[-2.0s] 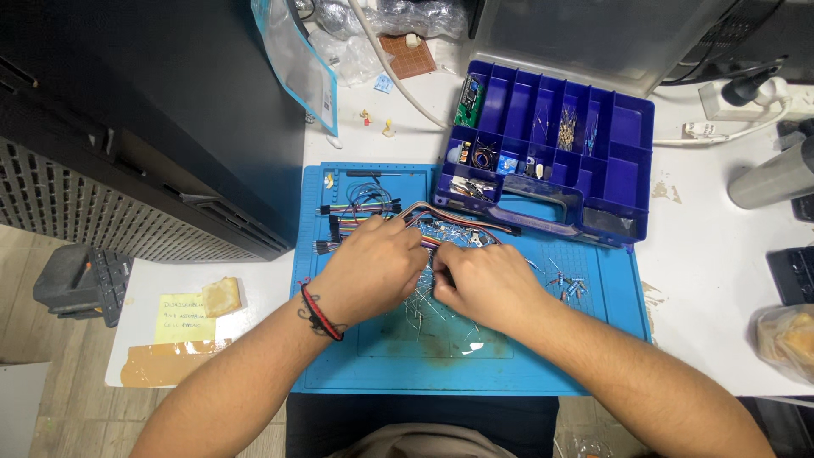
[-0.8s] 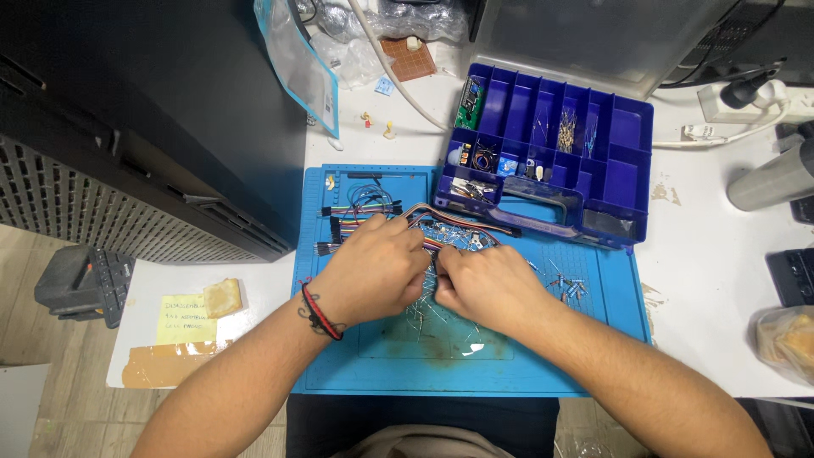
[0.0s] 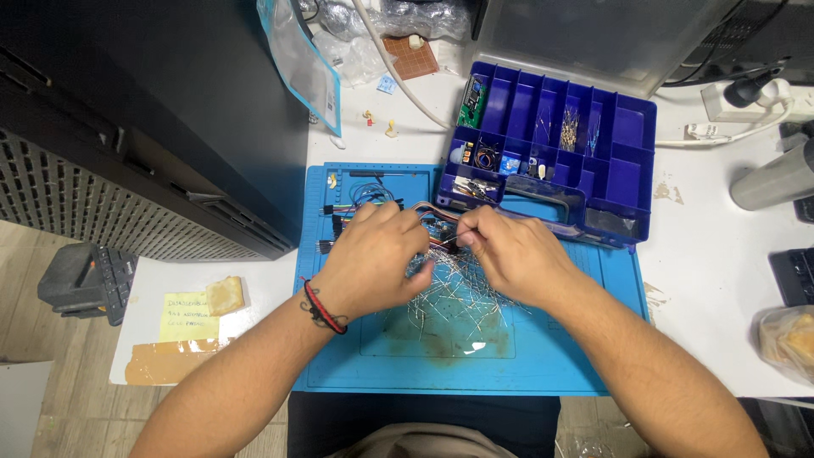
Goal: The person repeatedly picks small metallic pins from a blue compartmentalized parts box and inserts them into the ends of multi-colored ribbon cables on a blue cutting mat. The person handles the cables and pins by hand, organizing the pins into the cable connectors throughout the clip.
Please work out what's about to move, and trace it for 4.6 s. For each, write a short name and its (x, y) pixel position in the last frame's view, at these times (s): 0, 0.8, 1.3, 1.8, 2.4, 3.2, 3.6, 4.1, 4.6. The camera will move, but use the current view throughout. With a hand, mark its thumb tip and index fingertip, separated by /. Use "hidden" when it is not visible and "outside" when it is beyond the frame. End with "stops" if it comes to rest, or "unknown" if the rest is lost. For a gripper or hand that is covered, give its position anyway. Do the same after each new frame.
small blue resistor with thin leads: (452, 238) (453, 240) (606, 125) hidden hidden hidden hidden hidden hidden
left hand: (427, 262)/(418, 255) (438, 241)/(438, 233) (439, 245)/(433, 239) (410, 250)/(416, 250) (403, 266)/(411, 279) (445, 269)/(445, 266) (443, 257)/(445, 249) (450, 261)/(452, 245) (452, 261)/(454, 241)
right hand: (467, 236)/(469, 236) (465, 237)/(471, 239) (619, 133)/(625, 133) (525, 189)/(522, 186) (476, 226)/(474, 226) (467, 256)/(464, 236) (456, 255)/(448, 246) (457, 265)/(457, 261) (456, 264)/(460, 259)

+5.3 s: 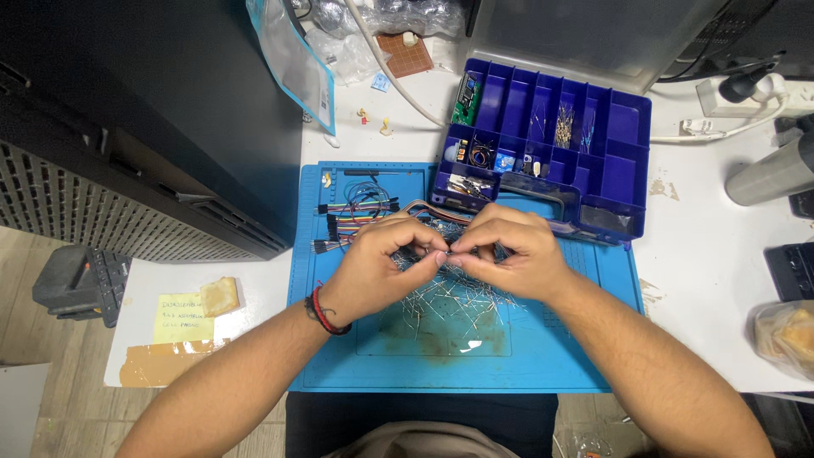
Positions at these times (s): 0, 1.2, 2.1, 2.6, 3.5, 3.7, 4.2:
left hand: (444, 254)/(447, 250) (441, 252)/(439, 257) (435, 251)/(430, 255) (442, 249)/(443, 249) (438, 249)/(443, 243) stops
right hand: (450, 254)/(457, 250) (449, 251)/(457, 258) (452, 241)/(452, 238) (449, 253)/(451, 247) (454, 241)/(454, 241) (458, 236)/(456, 240) (454, 245)/(457, 243)

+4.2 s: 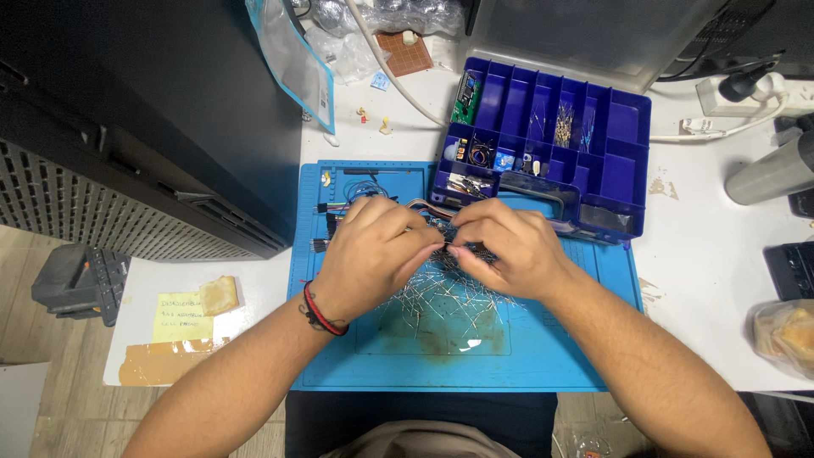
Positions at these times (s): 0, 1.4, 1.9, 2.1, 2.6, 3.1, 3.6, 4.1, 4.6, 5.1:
small blue resistor with thin leads: (446, 246) (602, 122) hidden hidden hidden hidden hidden hidden hidden hidden
dark blue wire: hidden hidden hidden hidden hidden (365, 191) (410, 227) (459, 242) (401, 219) (451, 243)
left hand: (433, 242)/(439, 237) (441, 246)/(428, 225) (402, 215)/(402, 215) (398, 217)/(384, 237) (393, 255)/(374, 247) (372, 188)/(371, 192) (399, 226)/(404, 223) (447, 279)/(455, 286) (385, 225)/(399, 206) (439, 246)/(453, 230)
right hand: (453, 244)/(456, 242) (609, 128)/(617, 127) (581, 133)/(606, 108) (542, 153)/(549, 133) (457, 240)/(462, 237) (456, 241)/(451, 231) (449, 256)/(435, 232) (468, 241)/(462, 213) (458, 231)/(446, 237) (489, 275)/(482, 287)

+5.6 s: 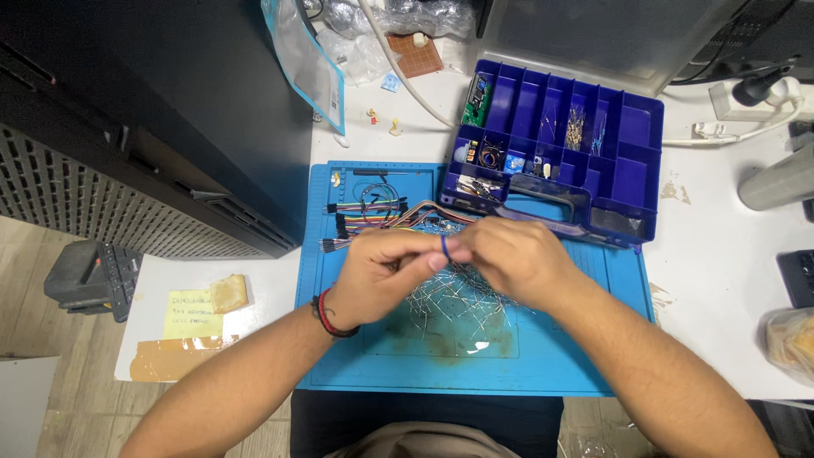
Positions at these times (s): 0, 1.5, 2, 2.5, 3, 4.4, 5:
dark blue wire: (445, 247) (459, 245) (460, 244) (454, 241) (459, 257) (454, 254) (457, 246)
left hand: (443, 258)/(455, 247) (453, 248)/(465, 239) (451, 247)/(460, 242) (442, 242)/(445, 232) (452, 257)/(460, 245) (446, 246)/(450, 245) (448, 254)/(457, 241)
right hand: (453, 247)/(457, 252) (465, 242)/(461, 243) (466, 230)/(460, 231) (460, 236)/(453, 230) (462, 250)/(460, 249) (460, 252)/(455, 251) (463, 241)/(459, 242)

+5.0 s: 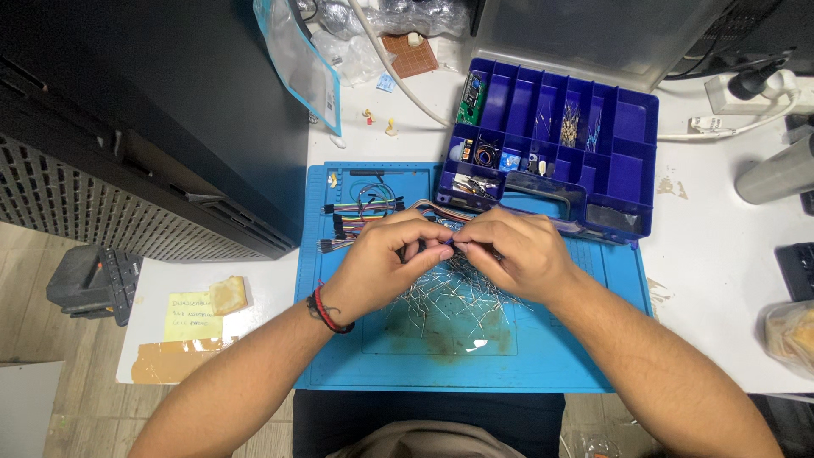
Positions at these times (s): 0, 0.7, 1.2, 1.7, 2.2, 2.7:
dark blue wire: (454, 244) (453, 241) (455, 243) (449, 228) (485, 153) (482, 148)
left hand: (445, 252)/(453, 239) (450, 254)/(457, 234) (447, 244)/(458, 233) (449, 242)/(448, 213) (438, 236)/(439, 218) (437, 235)/(437, 229)
right hand: (460, 239)/(456, 239) (458, 238)/(454, 238) (459, 240)/(455, 240) (454, 236)/(453, 219) (489, 156)/(490, 148) (493, 165)/(485, 162)

